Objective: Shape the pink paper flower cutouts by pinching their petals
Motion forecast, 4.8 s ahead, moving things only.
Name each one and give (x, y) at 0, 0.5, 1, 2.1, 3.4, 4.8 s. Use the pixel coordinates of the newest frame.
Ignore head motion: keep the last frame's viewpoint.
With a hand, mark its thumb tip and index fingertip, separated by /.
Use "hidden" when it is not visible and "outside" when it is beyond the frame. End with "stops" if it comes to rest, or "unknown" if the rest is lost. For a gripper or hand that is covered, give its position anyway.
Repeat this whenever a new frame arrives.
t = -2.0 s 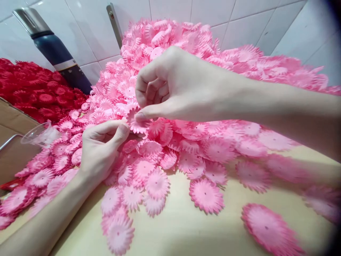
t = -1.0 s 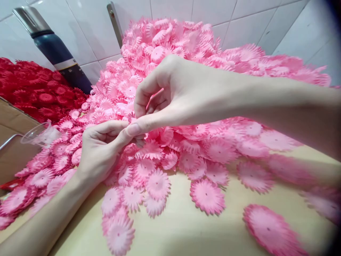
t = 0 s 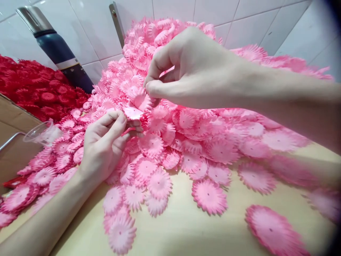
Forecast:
pink paper flower cutout: (142, 102) (135, 118) (143, 122) (138, 96) hidden hidden
left hand: (130, 118)/(131, 122) (134, 126)/(134, 125) (138, 125)/(137, 125) (133, 128)/(125, 115) (149, 137)/(146, 121) (139, 128)/(141, 129)
right hand: (155, 96)/(159, 104) (141, 125)/(148, 125) (157, 115)/(158, 118) (146, 97)/(146, 91) unknown

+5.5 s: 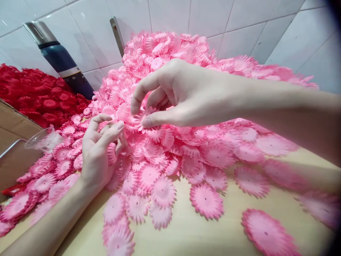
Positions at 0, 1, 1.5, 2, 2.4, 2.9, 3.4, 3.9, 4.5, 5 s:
left hand: (125, 124)/(115, 122) (133, 129)/(127, 131) (130, 125)/(126, 131) (132, 130)/(130, 130) (133, 129)/(122, 122) (131, 131)/(128, 121) (138, 136)/(139, 136) (126, 124)/(121, 122) (143, 140)/(139, 127) (146, 142)/(138, 157)
right hand: (149, 128)/(141, 123) (132, 135)/(148, 130) (156, 113)/(162, 116) (121, 123)/(141, 132) (140, 126)/(142, 121) (144, 127)/(136, 112) (130, 131)/(144, 120) (135, 121)/(149, 115) (137, 133)/(138, 124) (128, 141)/(141, 135)

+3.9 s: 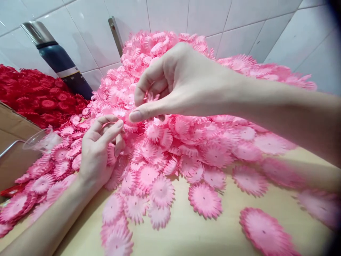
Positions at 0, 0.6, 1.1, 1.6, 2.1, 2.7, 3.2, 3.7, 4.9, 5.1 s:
small stack of pink flower cutouts: (111, 154) hidden hidden hidden (115, 152) (114, 158) (116, 158) (118, 163) (118, 159) (118, 158)
pink paper flower cutout: hidden hidden hidden hidden (115, 115) (139, 119) hidden hidden hidden hidden
left hand: (125, 123)/(119, 121) (141, 140)/(137, 127) (144, 142)/(137, 157) (136, 130)/(136, 137) (121, 119)/(124, 130) (136, 131)/(126, 121) (131, 128)/(127, 147) (138, 134)/(129, 153) (140, 137)/(139, 132) (130, 125)/(132, 127)
right hand: (133, 120)/(147, 115) (135, 132)/(136, 123) (126, 140)/(140, 134) (139, 134)/(133, 124) (137, 141)/(133, 131) (144, 125)/(144, 131) (123, 131)/(141, 126) (151, 104)/(145, 105) (137, 129)/(134, 122) (140, 113)/(135, 107)

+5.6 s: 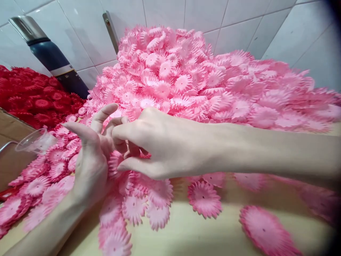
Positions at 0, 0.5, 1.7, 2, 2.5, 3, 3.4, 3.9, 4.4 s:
small stack of pink flower cutouts: (115, 164) (122, 156) (144, 126) (150, 119) (146, 126) (144, 123) (154, 123) (149, 124) (156, 138)
left hand: (67, 105)/(118, 108) (87, 124)/(123, 109) (135, 135)/(132, 124) (129, 131)/(125, 131) (115, 121)/(118, 130) (120, 122)/(119, 118) (135, 142)/(129, 126) (136, 138)/(129, 131) (138, 138)/(116, 130)
right hand: (127, 160)/(126, 162) (136, 149)/(128, 156) (126, 126)/(131, 119) (129, 139)/(153, 128) (131, 153)/(147, 140) (147, 126)/(143, 121) (138, 137)/(146, 126) (130, 147)/(154, 131) (149, 151)/(161, 148)

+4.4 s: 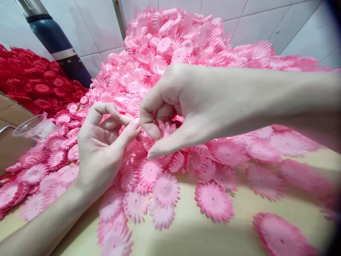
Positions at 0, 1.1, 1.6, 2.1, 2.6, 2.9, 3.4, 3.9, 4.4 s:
pink paper flower cutout: hidden hidden (163, 98) (171, 97) hidden hidden hidden hidden hidden
left hand: (145, 129)/(121, 119) (118, 113)/(109, 108) (127, 120)/(120, 116) (166, 96)/(165, 101) (176, 121)/(175, 121) (165, 110)/(163, 116) (150, 111)/(147, 104) (164, 113)/(157, 107) (179, 124)/(175, 124)
right hand: (158, 145)/(172, 142) (151, 120)/(159, 128) (161, 113)/(150, 102) (162, 121)/(169, 95) (165, 122)/(189, 116) (167, 126)/(191, 113) (168, 123)/(175, 112) (169, 119)/(189, 109) (166, 119)/(192, 114)

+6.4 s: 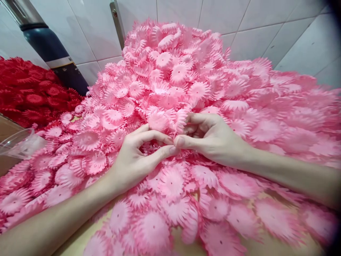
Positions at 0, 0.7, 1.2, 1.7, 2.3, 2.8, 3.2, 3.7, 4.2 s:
pink paper flower cutout: hidden (177, 137) (177, 138) (170, 136) (176, 136) (178, 147) (177, 147) (168, 138) (173, 138)
left hand: (176, 146)/(173, 147) (137, 115)/(132, 120) (153, 130)/(148, 123) (161, 129)/(160, 137) (162, 131)/(163, 128) (175, 149)/(170, 152) (174, 146)/(174, 151) (162, 132)/(160, 142) (132, 121)/(138, 128)
right hand: (166, 148)/(184, 139) (173, 138)/(180, 127) (173, 147)/(178, 131) (174, 139)/(176, 131) (173, 145)/(181, 128) (167, 147)/(192, 139) (167, 148)/(178, 144) (170, 145)/(178, 136) (172, 147)/(184, 133)

